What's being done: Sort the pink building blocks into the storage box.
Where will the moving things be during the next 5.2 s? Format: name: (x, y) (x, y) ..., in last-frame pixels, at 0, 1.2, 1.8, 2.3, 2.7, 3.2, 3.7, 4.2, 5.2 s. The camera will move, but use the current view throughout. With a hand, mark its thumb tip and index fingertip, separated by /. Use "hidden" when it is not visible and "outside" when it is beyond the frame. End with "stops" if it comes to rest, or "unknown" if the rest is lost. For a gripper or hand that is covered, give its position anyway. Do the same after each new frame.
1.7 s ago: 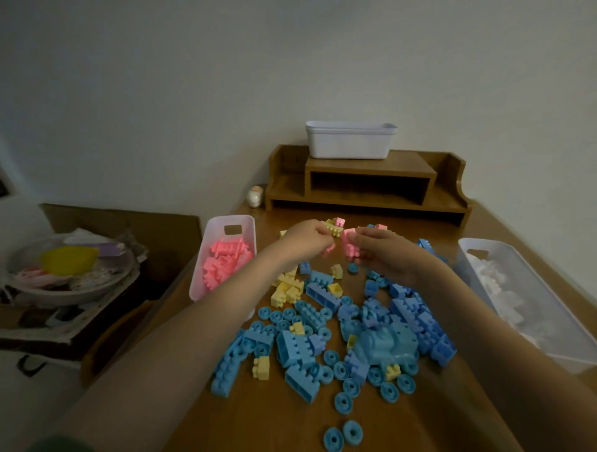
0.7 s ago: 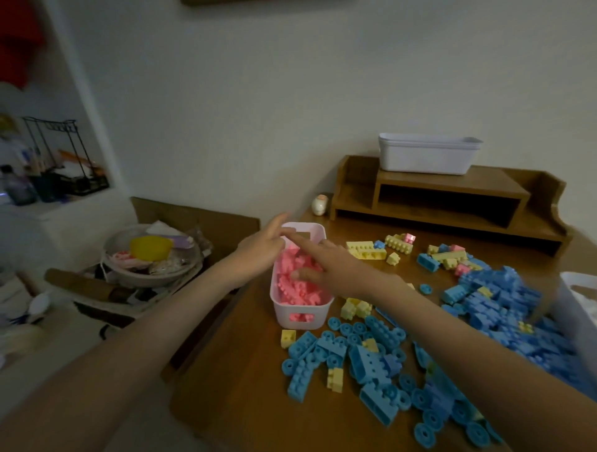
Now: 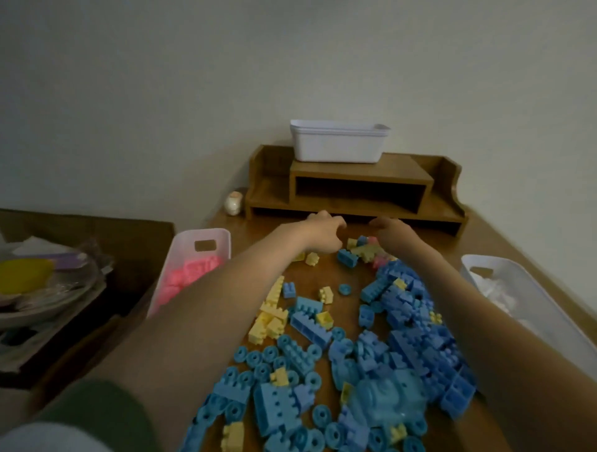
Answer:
small pink blocks: (381, 262) (381, 262) (381, 262) (379, 265) (287, 253) (207, 271) hidden hidden hidden
left hand: (340, 240)/(345, 222) (336, 269)/(348, 284) (365, 290)/(359, 282) (373, 281)/(355, 290) (263, 253)/(255, 258) (190, 263)/(200, 252) (183, 267)/(188, 245) (193, 275)/(198, 286) (367, 331)/(361, 309)
right hand: (380, 232)/(372, 221) (384, 277)/(370, 279) (382, 306)/(375, 285) (368, 268)/(365, 253) (271, 265)/(272, 253) (207, 299)/(197, 261) (202, 310)/(191, 288) (210, 314)/(183, 300) (401, 315)/(393, 306)

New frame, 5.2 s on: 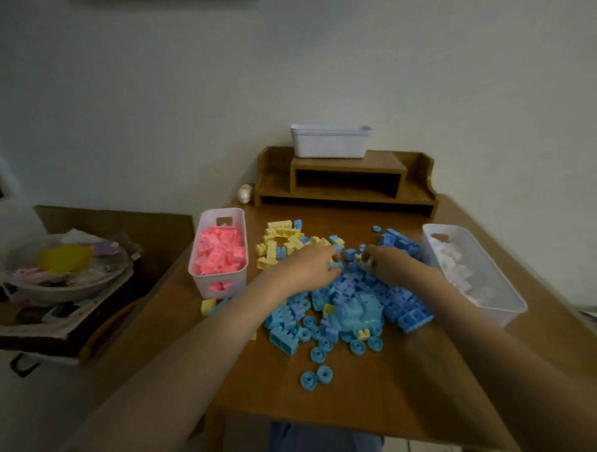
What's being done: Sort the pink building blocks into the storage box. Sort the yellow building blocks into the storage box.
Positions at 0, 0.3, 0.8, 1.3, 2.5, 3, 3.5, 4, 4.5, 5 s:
white plastic storage box: (330, 137) (330, 137) (330, 137) (330, 137) (330, 137) (331, 136) (340, 132) (340, 125) (335, 108) (333, 144)
left hand: (342, 269)/(340, 259) (359, 272)/(355, 271) (347, 271)/(345, 266) (357, 262)/(356, 257) (329, 152)/(330, 139) (316, 133)/(319, 127) (321, 135)/(325, 133) (323, 118)/(326, 119) (315, 122)/(321, 119) (312, 148)/(318, 146)
right hand: (372, 264)/(367, 261) (368, 265)/(366, 262) (366, 258)/(375, 258) (380, 237)/(386, 251) (341, 152)/(340, 140) (347, 132)/(339, 130) (346, 137)/(346, 134) (343, 136)/(349, 126) (348, 112)/(345, 117) (347, 147)/(344, 149)

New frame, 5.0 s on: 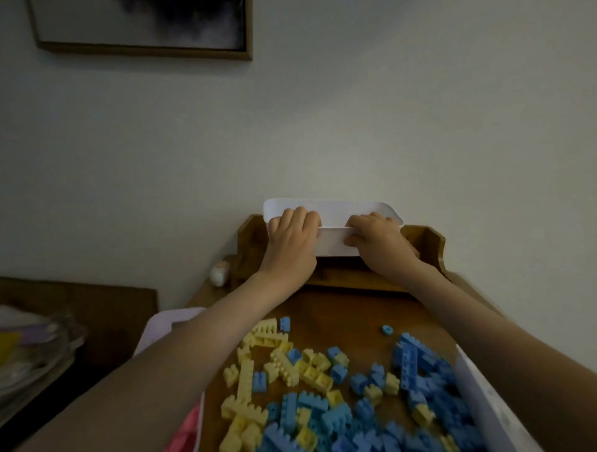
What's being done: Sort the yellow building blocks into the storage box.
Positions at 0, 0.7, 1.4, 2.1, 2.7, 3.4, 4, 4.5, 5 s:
white plastic storage box: (333, 228) (334, 295) (333, 298) (342, 303) (357, 320) stops
left hand: (307, 232)/(314, 232) (306, 298)/(322, 292) (302, 298)/(319, 292) (312, 297)/(328, 300) (353, 347)/(363, 342) (341, 409)/(335, 391) (332, 395)/(321, 378) (319, 393)/(322, 387) (344, 400)/(330, 389)
right hand: (350, 231)/(347, 234) (383, 323)/(380, 296) (385, 325)/(385, 309) (383, 348)/(378, 343) (399, 372)/(395, 367) (401, 408)/(396, 401) (422, 387)/(400, 374) (380, 409)/(407, 410) (428, 372)/(422, 377)

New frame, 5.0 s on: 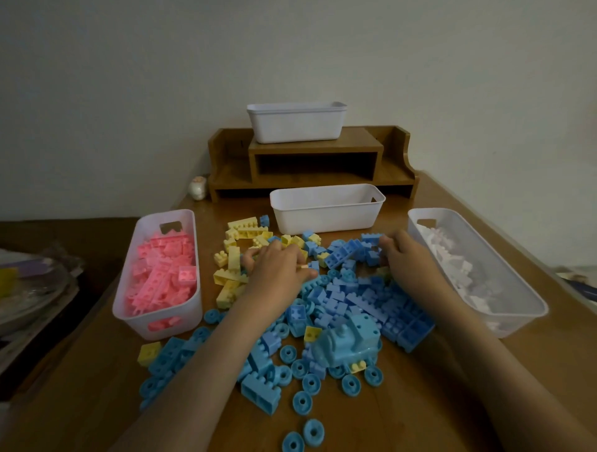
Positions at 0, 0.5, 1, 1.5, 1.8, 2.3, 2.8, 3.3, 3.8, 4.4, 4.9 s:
large blue toy train piece: (346, 342) (346, 342) (343, 338) (331, 307) stops
small yellow block: (377, 271) (377, 271) (369, 257) (361, 243) (343, 189) hidden hidden hidden hidden hidden hidden
small yellow block: hidden hidden hidden hidden hidden (324, 259) (326, 260) (340, 206) hidden hidden hidden
bunch of yellow blocks: (291, 250) (291, 250) (291, 250) (291, 250) (291, 250) (291, 250) (296, 260) (299, 258) (302, 253) (291, 227) (300, 231)
left hand: (315, 261)/(304, 257) (324, 255)/(332, 251) (362, 338)/(348, 317) (326, 245)/(318, 244) (310, 195)/(311, 182) (304, 205)/(304, 197) (280, 262)/(295, 241) (287, 254)/(293, 255) (300, 255)/(303, 242) (289, 219)/(295, 220) (296, 222)/(303, 223)
right hand: (382, 233)/(378, 240) (384, 254)/(381, 252) (364, 268)/(365, 267) (350, 240)/(350, 239) (340, 186)/(336, 179) (331, 202)/(344, 186) (324, 253)/(317, 243) (339, 205)/(328, 194) (331, 243)/(317, 232) (323, 224)/(322, 224) (312, 234)/(304, 223)

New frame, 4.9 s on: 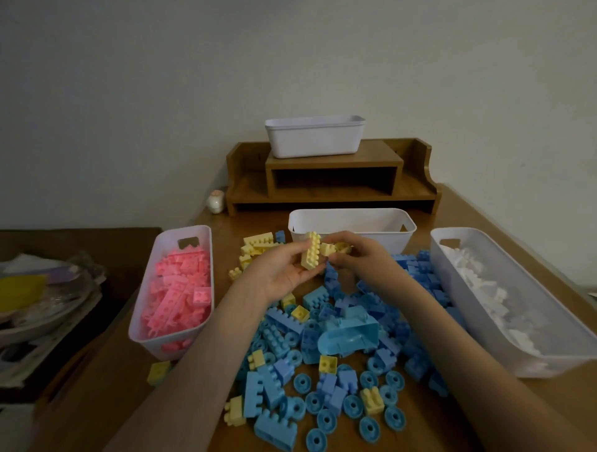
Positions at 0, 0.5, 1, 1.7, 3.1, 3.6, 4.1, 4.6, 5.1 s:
large blue toy train piece: (349, 334) (349, 334) (349, 334) (350, 341) (393, 309) stops
yellow two-stud block: (372, 401) (372, 401) (372, 401) (372, 401) (371, 376) (374, 272) hidden hidden hidden
square yellow block: (328, 364) (328, 364) (328, 364) (328, 364) (330, 364) (323, 303) (330, 224) hidden hidden
left hand: (313, 241)/(320, 242) (323, 226)/(336, 212) (266, 293)/(291, 288) (263, 287)/(288, 287) (324, 365)/(340, 351) (331, 302)/(323, 291) (328, 222)/(331, 215) (331, 245)/(335, 226) (274, 305)/(306, 276)
right hand: (329, 254)/(321, 242) (354, 222)/(353, 200) (316, 266)/(302, 260) (328, 323)/(324, 306) (360, 375)/(351, 361) (350, 282)/(345, 279) (343, 219)/(343, 217) (346, 241)/(347, 227) (376, 271)/(374, 266)

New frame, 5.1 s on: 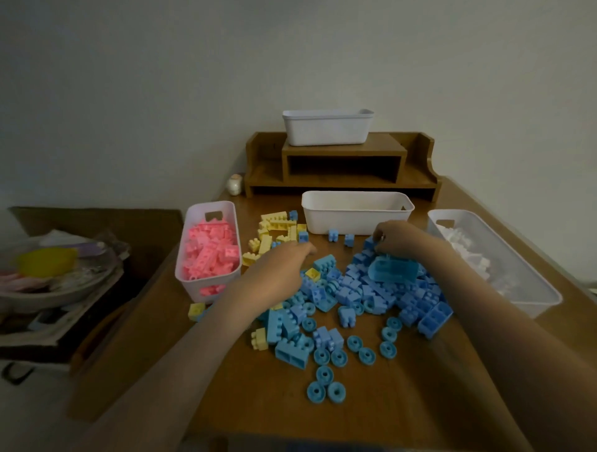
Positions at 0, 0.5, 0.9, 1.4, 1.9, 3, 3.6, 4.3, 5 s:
storage box of pink blocks: (210, 251) (210, 251) (194, 246) stops
square yellow block: (312, 274) (312, 274) (312, 274) (319, 264) hidden hidden hidden hidden hidden
yellow two-stud block: (259, 339) (259, 339) (259, 339) (258, 345) (248, 286) (271, 261) (328, 193) hidden hidden
small yellow block: (277, 305) (277, 305) (277, 305) (277, 305) (277, 305) (307, 247) (357, 197) hidden hidden
left hand: (291, 264)/(318, 242) (260, 271)/(289, 275) (238, 269)/(255, 272) (273, 339)/(270, 312) (263, 290)/(252, 283) (275, 261)/(265, 265) (328, 192)/(323, 190) (297, 210)/(309, 180) (282, 275)/(279, 256)
right hand: (378, 244)/(376, 240) (351, 228)/(348, 229) (318, 252)/(303, 249) (314, 268)/(312, 259) (275, 279)/(275, 278) (302, 238)/(298, 239) (354, 190)/(354, 189) (337, 213)/(333, 197) (279, 270)/(272, 260)

